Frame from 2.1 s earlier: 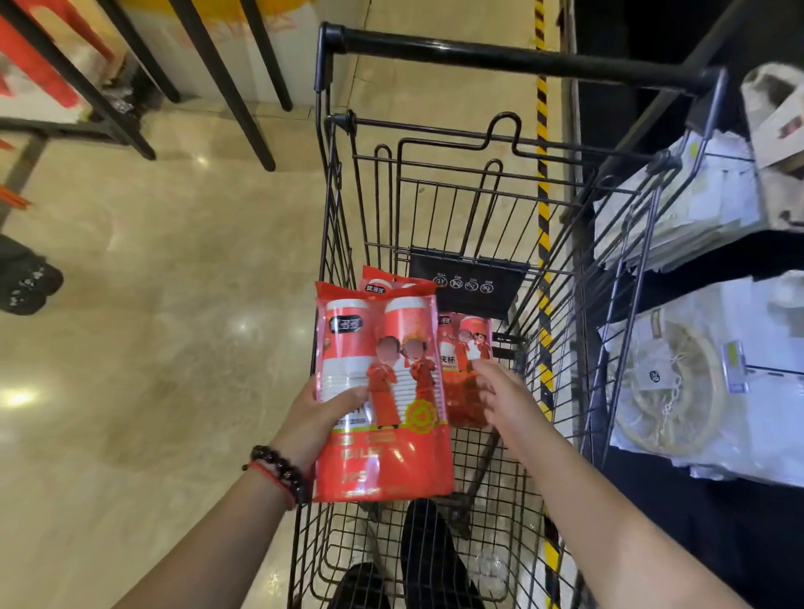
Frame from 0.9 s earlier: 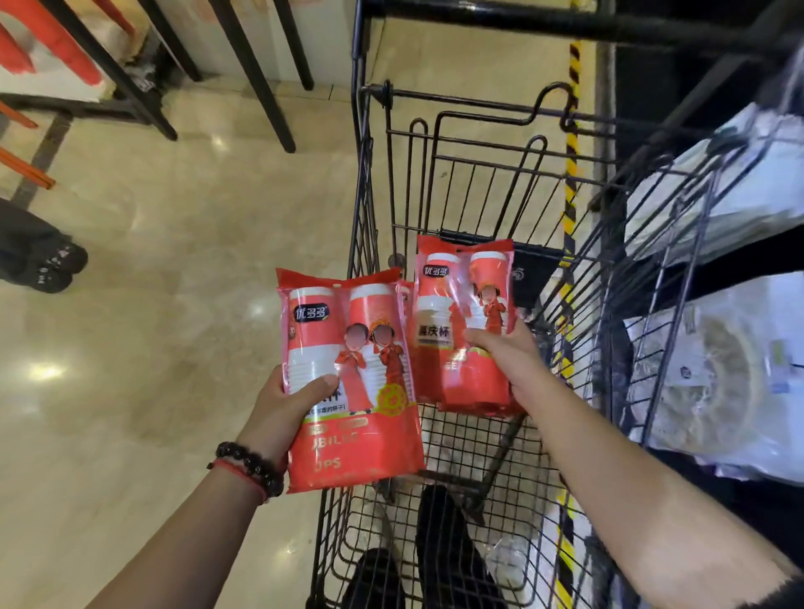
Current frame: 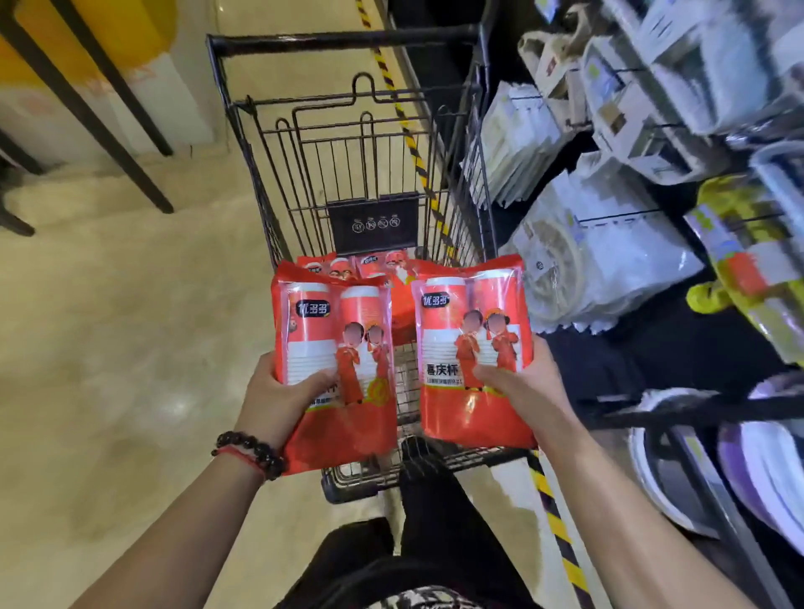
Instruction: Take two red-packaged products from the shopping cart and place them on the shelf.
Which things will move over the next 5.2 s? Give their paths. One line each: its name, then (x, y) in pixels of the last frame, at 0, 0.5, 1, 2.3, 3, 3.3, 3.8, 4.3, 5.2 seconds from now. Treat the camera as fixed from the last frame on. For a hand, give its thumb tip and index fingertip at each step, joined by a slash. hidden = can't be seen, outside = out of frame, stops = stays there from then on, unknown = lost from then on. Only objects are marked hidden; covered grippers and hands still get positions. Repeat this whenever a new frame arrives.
red pack of paper cups: (335, 367) (494, 569) outside hidden hidden hidden hidden outside outside
red pack of paper cups: (474, 354) outside outside hidden hidden hidden hidden hidden hidden
left hand: (334, 376)/(311, 357) (459, 489)/(428, 434) outside unknown
right hand: (471, 376)/(485, 341) (633, 586)/(657, 549) outside unknown

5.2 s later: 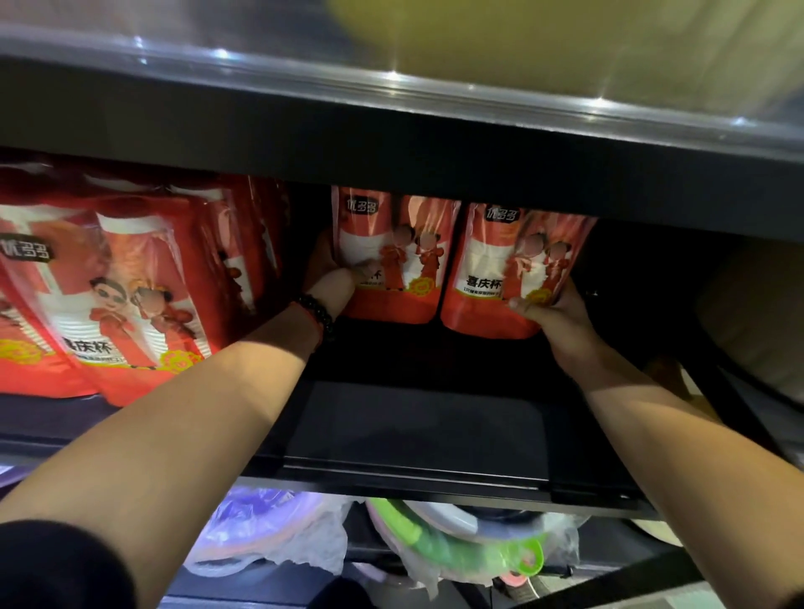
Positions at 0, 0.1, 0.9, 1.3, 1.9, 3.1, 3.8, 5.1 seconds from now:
red pack of paper cups: (513, 269) (510, 275) (513, 287) (513, 287) hidden hidden hidden hidden
left hand: (380, 266)/(348, 229) (379, 271)/(349, 240) (296, 509)/(311, 512) outside unknown
right hand: (506, 302)/(524, 265) (507, 304)/(522, 268) (429, 477)/(418, 467) outside unknown

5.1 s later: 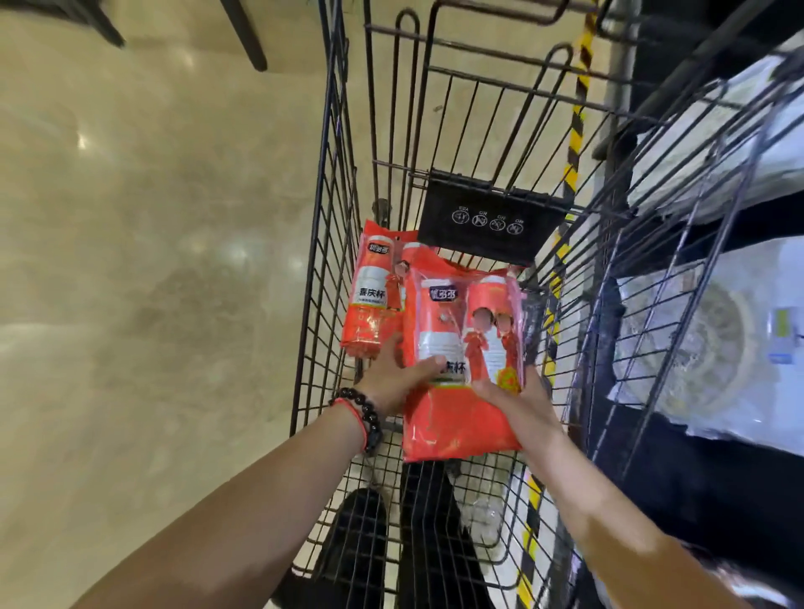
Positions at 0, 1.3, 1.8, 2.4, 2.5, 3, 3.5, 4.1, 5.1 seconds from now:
red pack of paper cups: (462, 362) (300, 359) (298, 353) (305, 384) (309, 391) (346, 430) outside outside outside
red pack of paper cups: (379, 289) (402, 292) (404, 295) (454, 351) (476, 366) (568, 517) outside hidden hidden
left hand: (457, 361)/(416, 332) (268, 384)/(275, 339) (268, 376)/(266, 329) (293, 429)/(268, 373) (302, 445)/(276, 385) (331, 596)/(316, 479) outside unknown
right hand: (471, 384)/(489, 361) (406, 297)/(424, 303) (387, 300)/(401, 306) (449, 378)/(480, 344) (471, 392)/(507, 358) (564, 589)/(635, 530) outside unknown

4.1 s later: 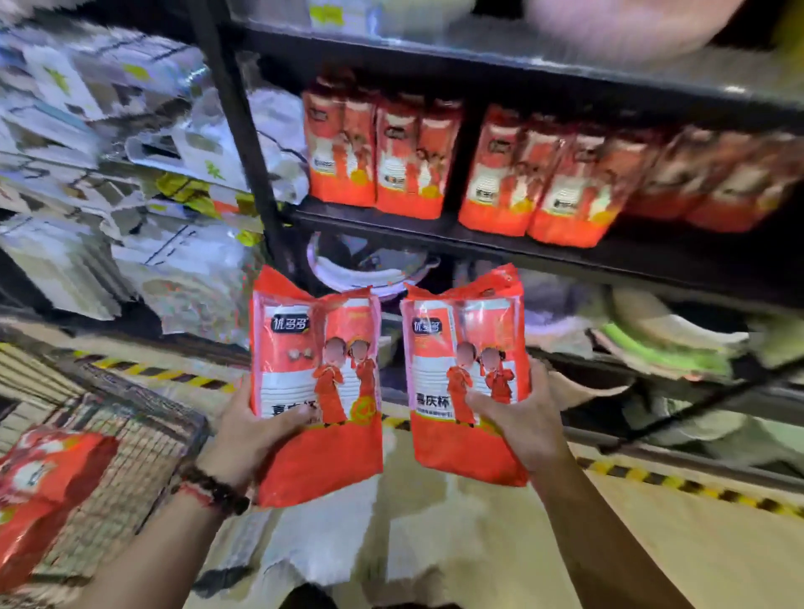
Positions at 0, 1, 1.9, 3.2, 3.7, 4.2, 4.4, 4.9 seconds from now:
red pack of paper cups: (317, 387) (619, 320) (689, 279) (683, 188) (666, 192) (659, 192) (658, 192) (655, 206)
red pack of paper cups: (467, 374) outside outside outside outside (797, 200) (796, 200) (785, 211)
left hand: (316, 418)/(298, 377) (656, 323)/(624, 295) (738, 291)/(701, 255) (716, 204)/(685, 170) (686, 204)/(666, 174) (668, 204)/(657, 175) (668, 203)/(658, 173) (672, 211)/(647, 181)
right hand: (465, 399)/(496, 360) outside outside (802, 253)/outside (792, 230)/(803, 206) (776, 217)/(783, 198) (775, 219)/(781, 199) (775, 235)/(788, 215)

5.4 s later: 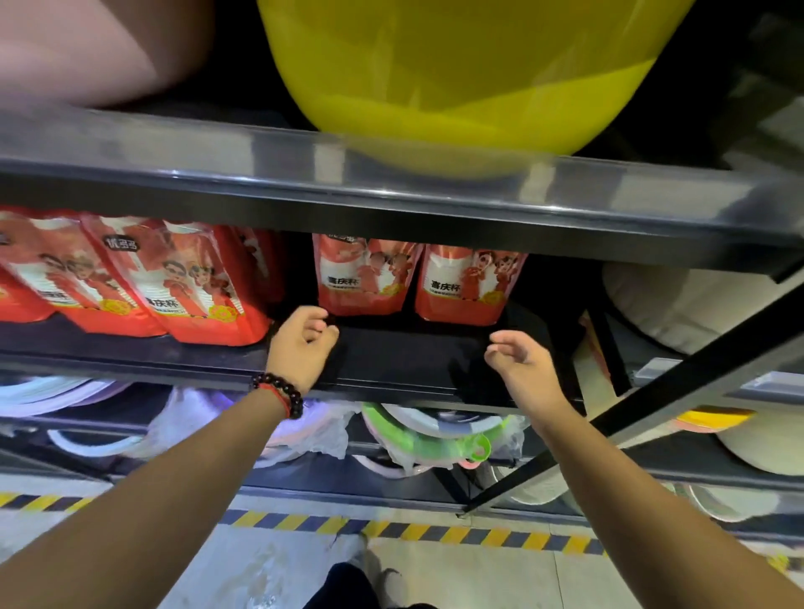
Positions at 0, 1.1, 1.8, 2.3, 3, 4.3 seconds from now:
left hand: (334, 332)/(328, 322) outside outside outside outside outside
right hand: (486, 354)/(488, 343) outside outside outside outside outside

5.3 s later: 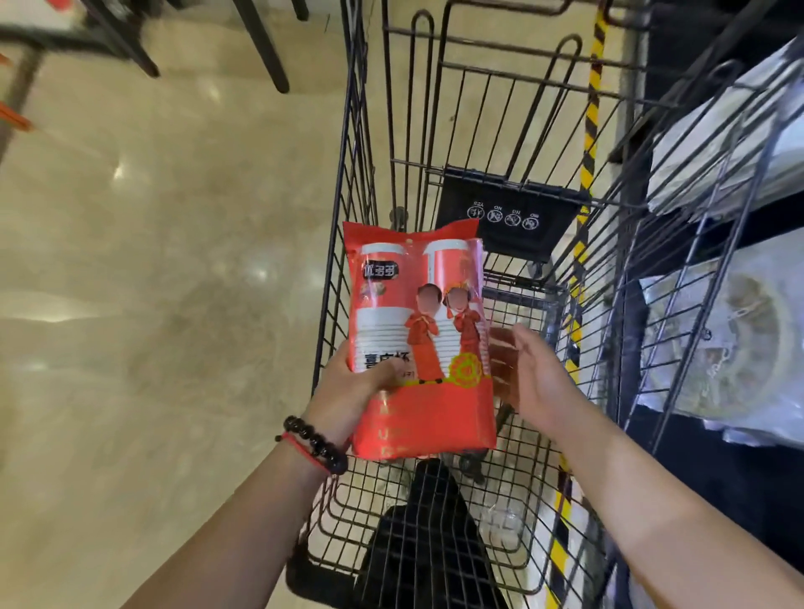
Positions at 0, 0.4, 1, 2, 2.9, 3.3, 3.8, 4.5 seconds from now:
red pack of paper cups: (420, 342) (320, 295) (298, 297) (325, 346) outside outside hidden hidden
red pack of paper cups: (412, 306) (412, 306) (418, 302) (482, 329) outside outside hidden hidden
left hand: (406, 370)/(394, 341) (297, 329)/(301, 299) (270, 328)/(273, 302) (318, 388)/(295, 346) outside outside unknown
right hand: (507, 327)/(478, 337) (434, 312)/(438, 317) (398, 318)/(416, 319) (478, 357)/(516, 332) outside outside unknown

